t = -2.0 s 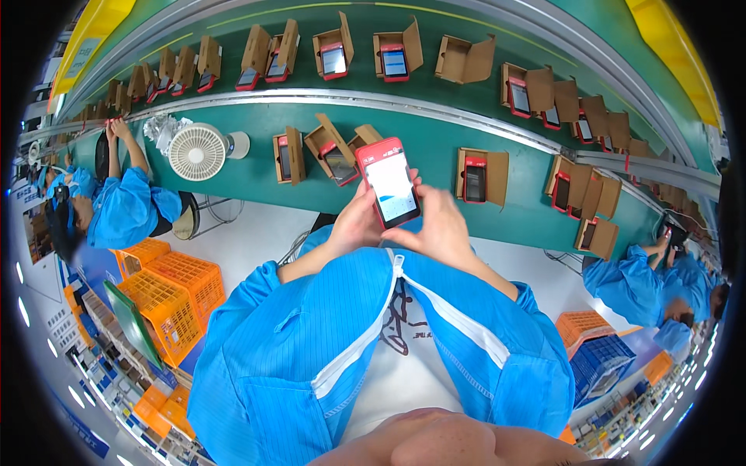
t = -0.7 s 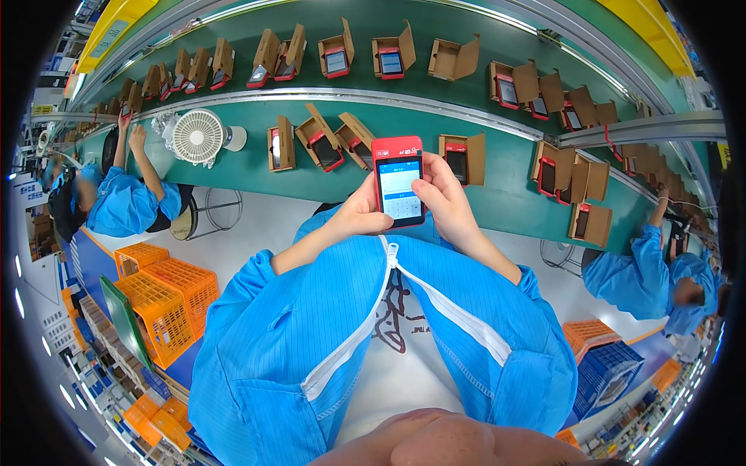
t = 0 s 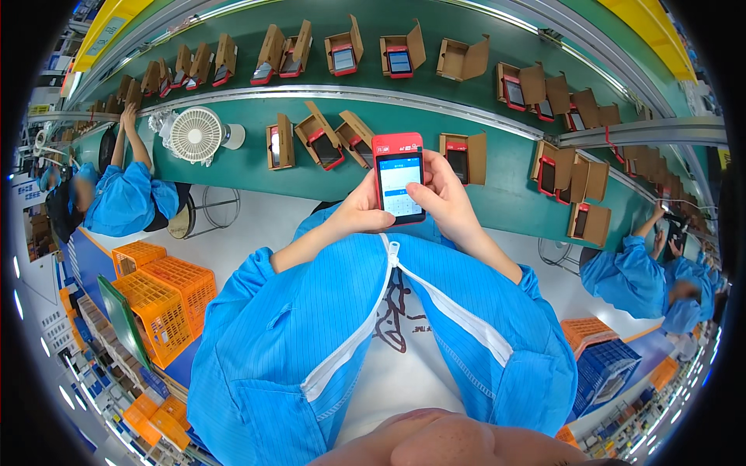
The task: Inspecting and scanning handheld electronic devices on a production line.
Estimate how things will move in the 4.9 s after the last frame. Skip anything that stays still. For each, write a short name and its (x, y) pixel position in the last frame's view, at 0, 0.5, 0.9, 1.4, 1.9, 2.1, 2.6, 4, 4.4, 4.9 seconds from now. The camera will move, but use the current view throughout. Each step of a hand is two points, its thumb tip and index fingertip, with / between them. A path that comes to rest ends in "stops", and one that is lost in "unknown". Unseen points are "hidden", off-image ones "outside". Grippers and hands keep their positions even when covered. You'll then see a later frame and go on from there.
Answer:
red handheld terminal: (399, 179) (394, 177) (391, 152) (474, 56) (513, 89) stops
red handheld terminal: (399, 62) (399, 62) (399, 62) (399, 62) (399, 62) (417, 50) (364, 114) (407, 197) (381, 184) (362, 185)
left hand: (391, 217)/(406, 160) (390, 219)/(402, 160) (385, 198)/(400, 147) (365, 169)/(385, 140) (359, 138)/(380, 127) (359, 142)/(379, 128) (346, 147)/(366, 131) (399, 230)/(406, 171) (379, 223)/(393, 162) (358, 222)/(379, 165)
right hand: (413, 185)/(414, 153) (411, 172)/(409, 156) (393, 200)/(425, 146) (467, 69)/(480, 81) (450, 98)/(476, 97) (416, 78)/(442, 75) (376, 166)/(407, 137) (424, 193)/(421, 166) (402, 191)/(406, 160) (386, 182)/(389, 162)

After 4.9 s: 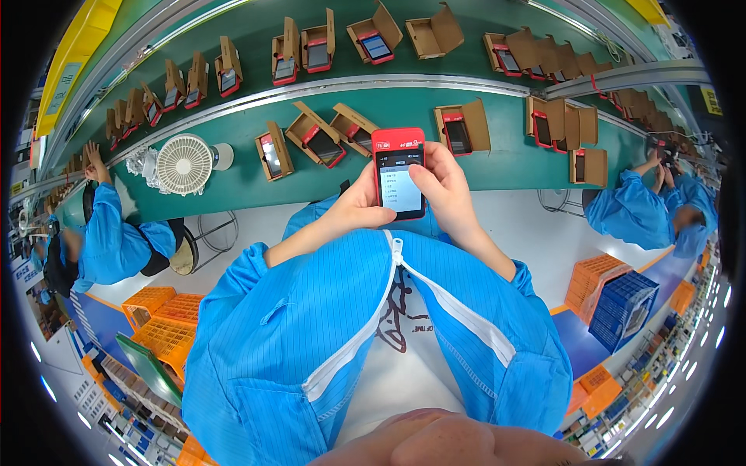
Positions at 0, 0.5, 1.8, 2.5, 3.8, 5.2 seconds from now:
red handheld terminal: (400, 175) (383, 150) (530, 69) stops
red handheld terminal: (375, 47) (375, 47) (387, 46) (346, 143) (356, 165) (372, 139)
left hand: (396, 213)/(401, 151) (375, 186)/(385, 128) (369, 133)/(381, 118) (340, 160)/(354, 119) (363, 205)/(362, 134) (374, 181)/(377, 121)
right hand: (417, 167)/(413, 147) (383, 187)/(414, 126) (392, 63)/(415, 52) (370, 173)/(392, 123) (381, 160)/(377, 138) (391, 151)/(399, 128)

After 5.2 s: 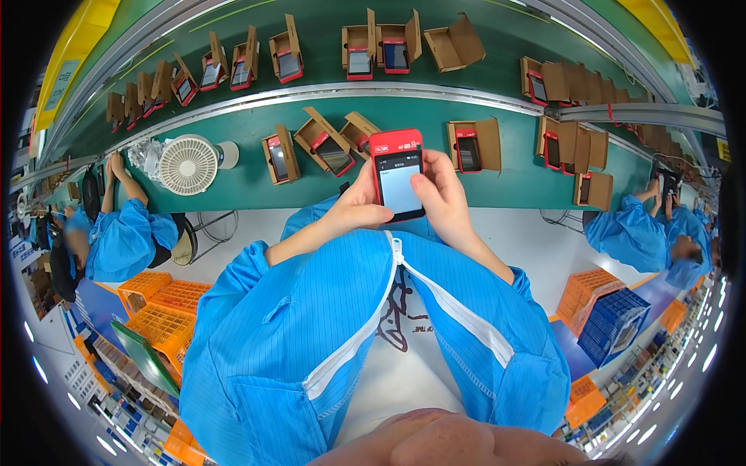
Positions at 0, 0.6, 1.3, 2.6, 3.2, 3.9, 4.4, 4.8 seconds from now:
red handheld terminal: (399, 176) (458, 50) (517, 84) stops
red handheld terminal: (395, 56) (395, 56) (412, 41) (374, 286) (378, 273) (379, 257) (382, 252) (382, 261)
left hand: (395, 210)/(399, 145) (393, 166)/(407, 138) (383, 164)/(393, 143) (372, 220)/(387, 168) (384, 242)/(389, 168) (386, 241)/(389, 167) (387, 243)/(390, 170) (387, 251)/(392, 177)
right hand: (412, 180)/(420, 154) (451, 64)/(474, 62) (399, 68)/(428, 74) (417, 203)/(406, 168) (417, 208)/(408, 169) (415, 199)/(406, 169) (411, 205)/(406, 173) (409, 203)/(406, 188)

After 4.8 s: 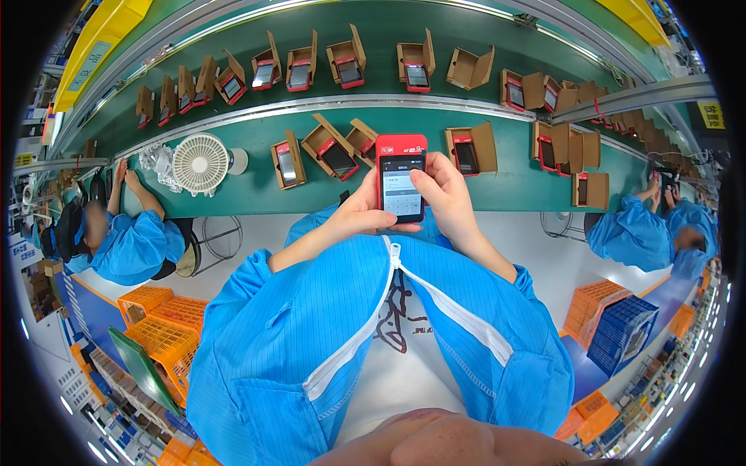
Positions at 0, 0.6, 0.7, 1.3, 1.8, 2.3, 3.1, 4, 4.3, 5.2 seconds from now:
red handheld terminal: (515, 94) (515, 94) (515, 94) (515, 94) (529, 91) (543, 84) stops
red handheld terminal: (401, 179) (404, 151) (412, 143) (486, 76) (518, 82) stops
red handheld terminal: (465, 155) (465, 155) (465, 155) (465, 155) (465, 155) (462, 146) (466, 150) (518, 172) stops
left hand: (399, 217)/(402, 156) (386, 171)/(404, 137) (389, 161)/(411, 133) (380, 129)/(396, 122) (399, 127)/(407, 125) (396, 137)/(403, 131) (474, 145)/(482, 138) (536, 200)/(526, 154) (537, 205)/(524, 151) (529, 205)/(516, 149)
right hand: (419, 173)/(415, 164) (395, 193)/(430, 142) (407, 181)/(437, 138) (480, 85)/(500, 90) (526, 101)/(524, 103) (466, 150)/(479, 154) (466, 172)/(481, 151) (546, 176)/(529, 163) (549, 175)/(532, 161) (541, 170)/(527, 162)

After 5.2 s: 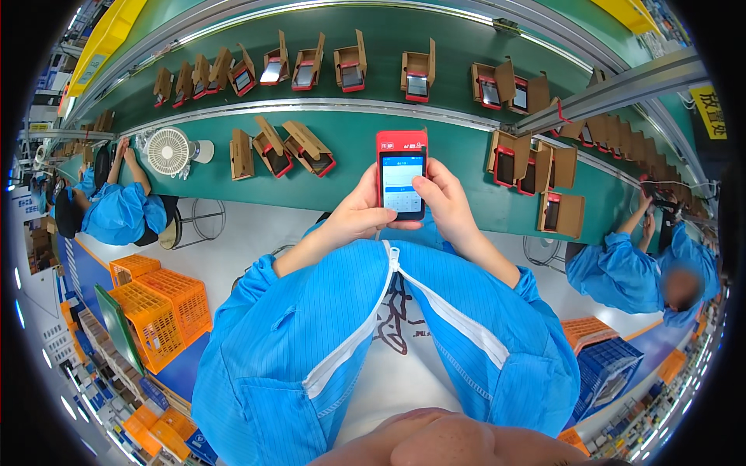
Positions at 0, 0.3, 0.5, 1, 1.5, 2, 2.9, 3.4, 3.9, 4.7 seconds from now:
red handheld terminal: (402, 176) (406, 180) (409, 180) (410, 179) (401, 162) (412, 164) (427, 123) (499, 107) (490, 95) (510, 98)
red handheld terminal: (416, 86) (416, 86) (416, 86) (416, 86) (416, 86) (416, 86) (416, 86) (416, 86) (416, 86) (385, 131)
open brown cardboard box: (409, 147) (409, 147) (409, 147) (409, 147) (409, 147) (408, 149) (420, 111) (495, 95) (492, 88) (516, 90)
left hand: (399, 214)/(401, 153) (401, 217)/(405, 157) (403, 217)/(406, 156) (405, 217)/(406, 154) (387, 190)/(400, 144) (367, 193)/(375, 192) (367, 147)/(375, 145) (381, 137)/(390, 136) (347, 144)/(356, 144) (373, 122)/(391, 122)
right hand: (421, 176)/(411, 168) (423, 180)/(414, 170) (422, 182)/(415, 170) (423, 175)/(414, 166) (394, 202)/(428, 152) (406, 184)/(419, 178) (430, 147)/(442, 130) (508, 136)/(511, 130) (483, 106)/(513, 112) (404, 140)/(413, 138)

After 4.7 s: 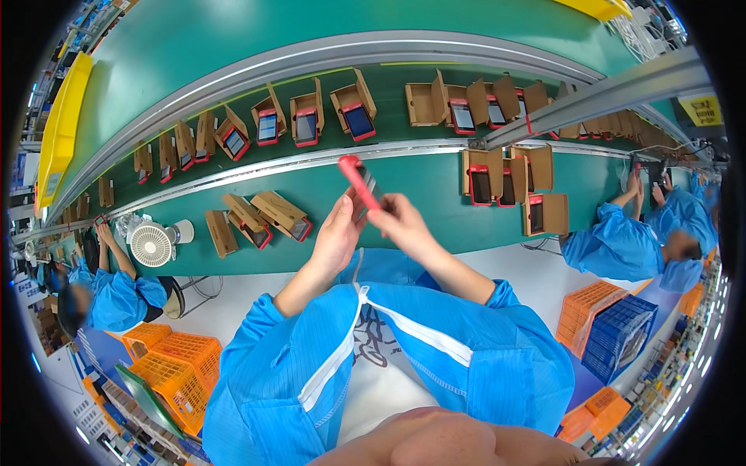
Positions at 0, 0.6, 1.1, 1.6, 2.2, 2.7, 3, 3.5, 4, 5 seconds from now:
red handheld terminal: (360, 186) (383, 261) (387, 289) (386, 292) (384, 297) (380, 300) (383, 302) (368, 283) (457, 113) (439, 97)
red handheld terminal: (358, 121) (358, 121) (358, 121) (358, 121) (358, 121) (358, 121) (358, 121) (358, 121) (358, 121) (355, 166)
left hand: (347, 198)/(364, 187) (353, 247)/(390, 226) (392, 309)/(380, 237) (390, 312)/(379, 241) (389, 308)/(377, 242) (385, 316)/(373, 244) (385, 320)/(374, 247) (373, 307)/(373, 233) (348, 265)/(365, 231) (320, 206)/(338, 192)
right hand: (381, 205)/(389, 194) (427, 250)/(407, 219) (417, 280)/(402, 238) (404, 273)/(394, 248) (406, 277)/(393, 254) (397, 280)/(390, 255) (397, 271)/(388, 255) (375, 290)/(398, 232) (450, 122)/(471, 126) (365, 186)/(377, 189)

